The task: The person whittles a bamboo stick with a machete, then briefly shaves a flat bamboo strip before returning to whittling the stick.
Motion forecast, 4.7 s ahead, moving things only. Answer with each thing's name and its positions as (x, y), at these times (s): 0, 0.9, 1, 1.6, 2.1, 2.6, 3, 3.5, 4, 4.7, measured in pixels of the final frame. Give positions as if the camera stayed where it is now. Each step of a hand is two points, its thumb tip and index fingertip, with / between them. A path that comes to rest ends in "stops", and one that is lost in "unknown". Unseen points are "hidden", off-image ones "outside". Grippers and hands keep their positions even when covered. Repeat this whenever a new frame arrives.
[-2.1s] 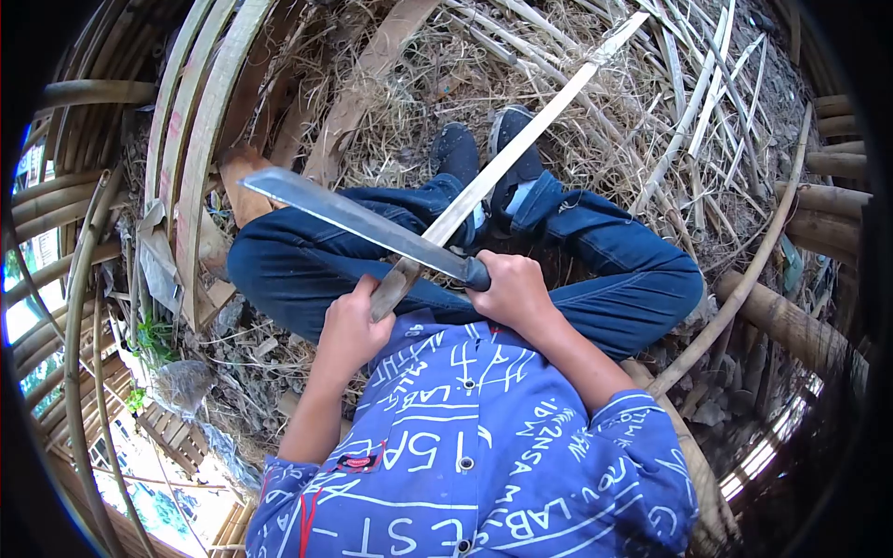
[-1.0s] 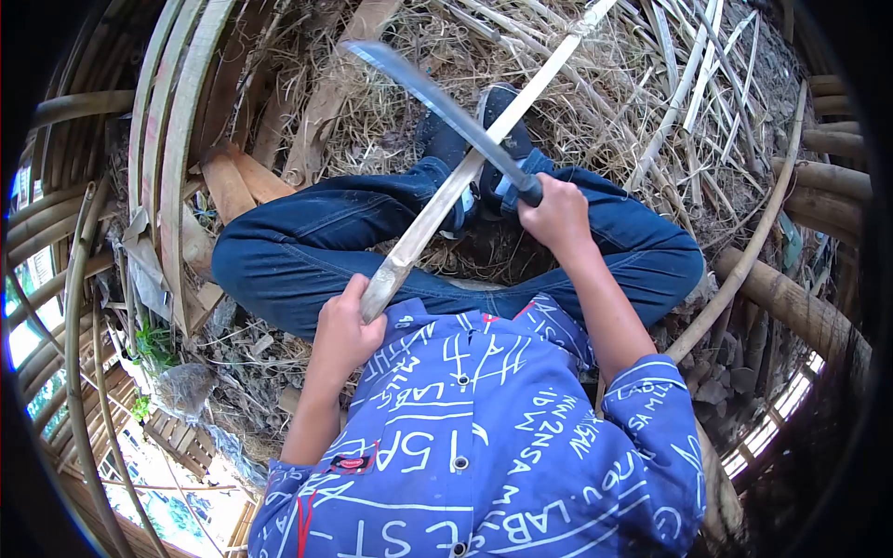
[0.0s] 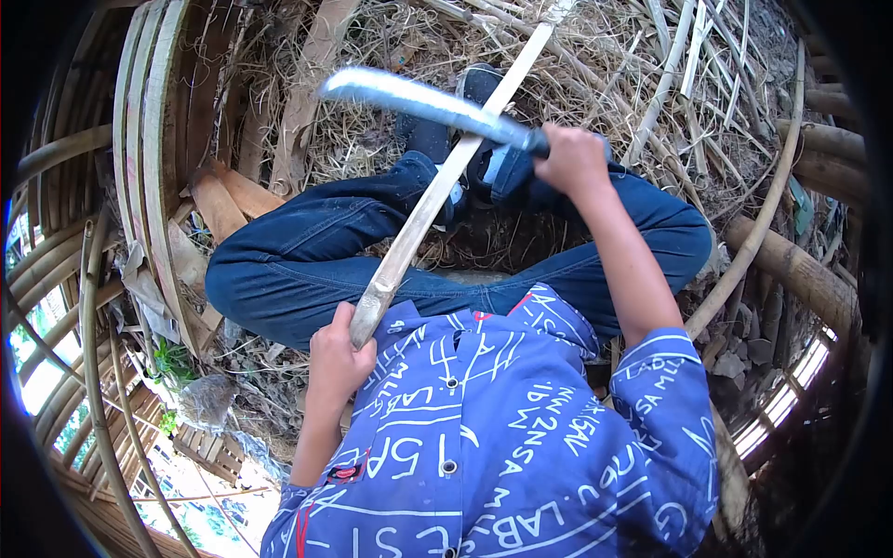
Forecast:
machete with dark handle: (467, 117) (513, 67) (534, 42) (522, 38) (377, 228) (463, 131) (406, 202) (433, 166) stops
long flat bamboo strip: (460, 158) (458, 152) (458, 155) (466, 136) (468, 144) (480, 156) (475, 152) stops
left hand: (366, 333)/(357, 319) (364, 337)/(354, 325) (365, 338)/(356, 326) (367, 334)/(357, 319) (384, 324)/(379, 306) (407, 327)/(392, 309) (396, 323)/(389, 307) stops
right hand: (538, 149)/(550, 137) (574, 119)/(582, 111) (586, 101)/(595, 95) (580, 98)/(590, 92) (472, 265)/(479, 253) (534, 200)/(542, 194) (502, 237)/(509, 225) (519, 204)/(529, 194) stops

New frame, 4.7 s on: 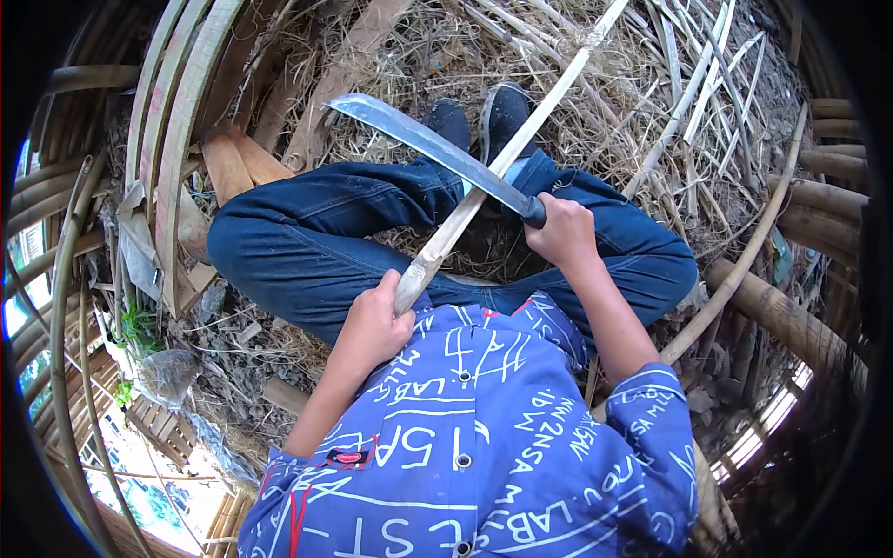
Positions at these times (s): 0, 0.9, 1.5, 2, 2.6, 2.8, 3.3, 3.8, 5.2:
machete with dark handle: (458, 162) (525, 114) (525, 100) (520, 114) (504, 136) (544, 111) (547, 94) (551, 75) (548, 71)
long flat bamboo strip: (509, 153) (511, 155) (507, 150) (514, 142) (510, 149) (520, 140) (516, 138) (512, 136) (508, 139)
left hand: (406, 305)/(394, 288) (405, 311)/(394, 293) (397, 316)/(388, 302) (393, 319)/(383, 305) (390, 319)/(382, 305) (392, 319)/(383, 307) (391, 319)/(382, 305) (390, 319)/(381, 306) (381, 322)/(373, 306)
right hand: (533, 214)/(544, 208) (576, 174)/(582, 170) (582, 160)/(590, 154) (584, 158)/(592, 151) (580, 170)/(587, 160) (602, 157)/(607, 150) (606, 148)/(612, 140) (606, 140)/(611, 131) (606, 130)/(609, 125)

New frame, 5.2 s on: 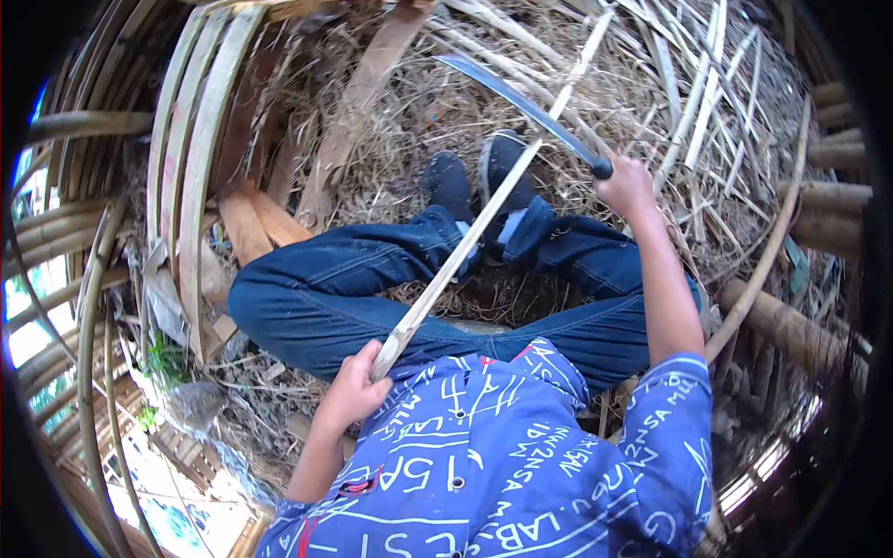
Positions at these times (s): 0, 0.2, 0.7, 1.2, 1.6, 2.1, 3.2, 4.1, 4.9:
machete with dark handle: (539, 116) (486, 174) (406, 273) (518, 173) (550, 134) (546, 129) (454, 232) (487, 185) (505, 176)
long flat bamboo strip: (500, 197) (492, 205) (502, 197) (496, 214) (488, 217) (473, 219) (511, 220) (494, 232) (493, 236)
left hand: (387, 375)/(380, 361) (391, 368)/(384, 352) (429, 357)/(405, 343) (406, 375)/(392, 360) (384, 389)/(371, 372) (353, 402)/(342, 387) (421, 380)/(419, 372) (393, 396)/(395, 382) (397, 401)/(398, 383)
right hand: (601, 172)/(604, 165) (547, 233)/(551, 224) (493, 315)/(500, 307) (581, 216)/(589, 210) (605, 185)/(612, 176) (604, 172)/(612, 165) (534, 283)/(544, 274) (561, 260)/(564, 255) (581, 233)/(590, 225)

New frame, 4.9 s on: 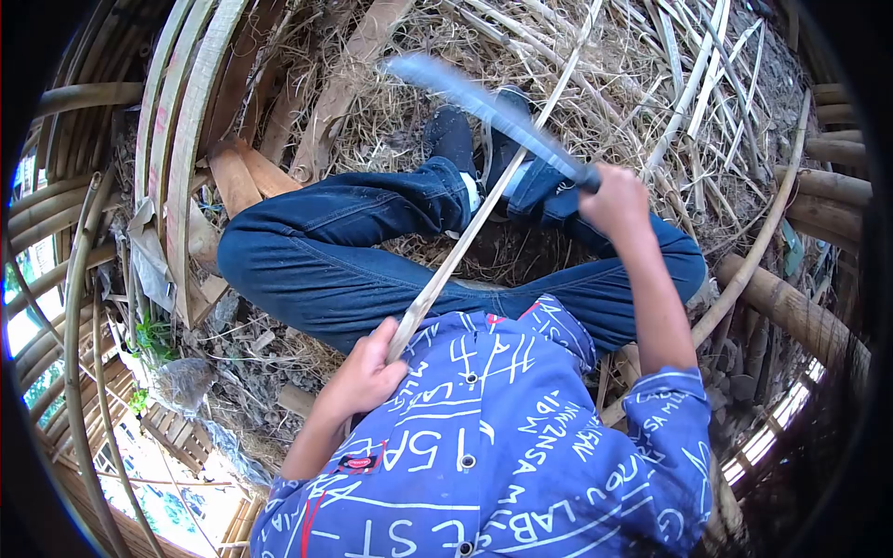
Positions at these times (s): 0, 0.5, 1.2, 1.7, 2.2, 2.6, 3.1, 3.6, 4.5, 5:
machete with dark handle: (513, 126) (583, 83) (406, 184) (420, 190) (444, 169) (427, 179) (547, 84) (406, 236) (484, 121) (479, 118)
long flat bamboo strip: (504, 180) (474, 171) (508, 138) (514, 147) (510, 141) (501, 141) (495, 155) (504, 148) (497, 148) (511, 146)
left hand: (401, 357)/(400, 338) (363, 359)/(340, 347) (421, 272)/(418, 247) (435, 280)/(425, 269) (432, 279)/(426, 285) (425, 283)/(418, 292) (410, 316)/(405, 322) (438, 280)/(438, 283) (415, 311)/(413, 316) (433, 301)/(437, 299)
right hand: (590, 185)/(599, 177) (618, 164)/(623, 163) (494, 246)/(503, 236) (503, 247)/(513, 237) (525, 211)/(537, 201) (522, 209)/(533, 196) (601, 148)/(608, 139) (494, 269)/(504, 255) (566, 167)/(575, 156) (554, 190)/(558, 180)

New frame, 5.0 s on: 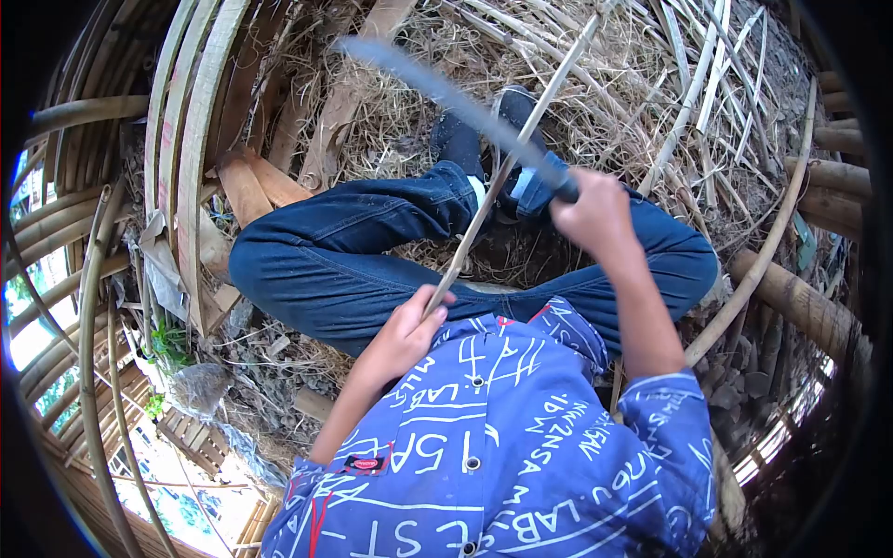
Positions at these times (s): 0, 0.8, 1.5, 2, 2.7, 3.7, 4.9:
machete with dark handle: (483, 121) (479, 143) (576, 66) (419, 234) (467, 165) (465, 163) (503, 185)
long flat bamboo strip: (516, 149) (504, 150) (503, 165) (512, 152) (498, 157) stops
left hand: (442, 308)/(446, 305) (439, 303)/(441, 303) (419, 334)/(422, 335) (453, 289)/(454, 285) (438, 299)/(435, 303) (429, 301)/(428, 306) (422, 302)/(422, 307)
right hand: (561, 192)/(565, 182) (565, 187)/(573, 175) (627, 136)/(631, 132) (511, 277)/(516, 263) (555, 201)/(565, 191) (558, 193)/(569, 182) (590, 217)/(598, 209)

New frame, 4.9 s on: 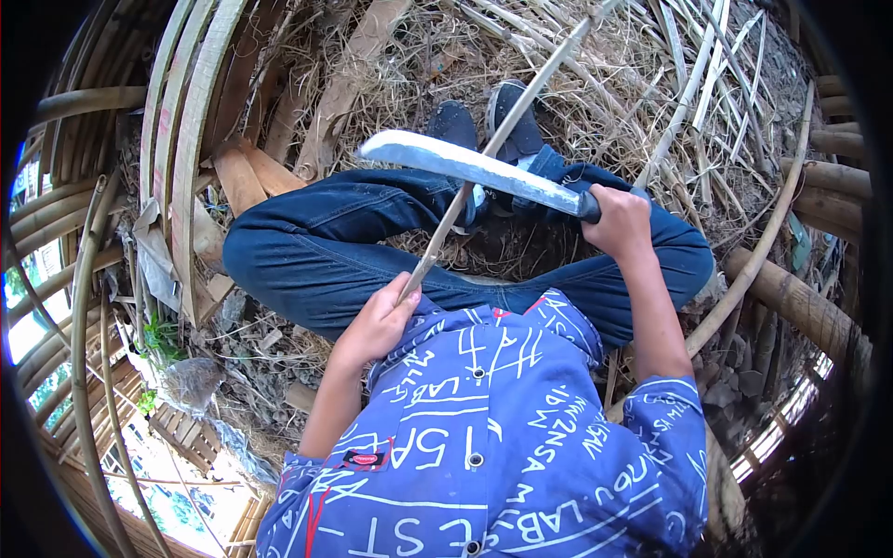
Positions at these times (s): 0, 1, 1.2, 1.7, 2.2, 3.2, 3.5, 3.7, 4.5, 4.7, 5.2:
machete with dark handle: (500, 176) (551, 104) (485, 132) (410, 213) (480, 141) (518, 80) (512, 87) (551, 53) (466, 141) (401, 231) (494, 120)
left hand: (418, 290)/(417, 296) (416, 291)/(417, 296) (419, 285)/(416, 291) (429, 282)/(420, 278) stops
right hand: (586, 209)/(594, 200) (592, 190)/(594, 187) (551, 217)/(552, 209) (503, 262)/(508, 251) (553, 201)/(565, 189) (587, 145)/(594, 136) (582, 146)/(588, 137) (602, 120)/(609, 114) (546, 230)/(549, 218) (501, 276)/(505, 261) (576, 172)/(587, 165)

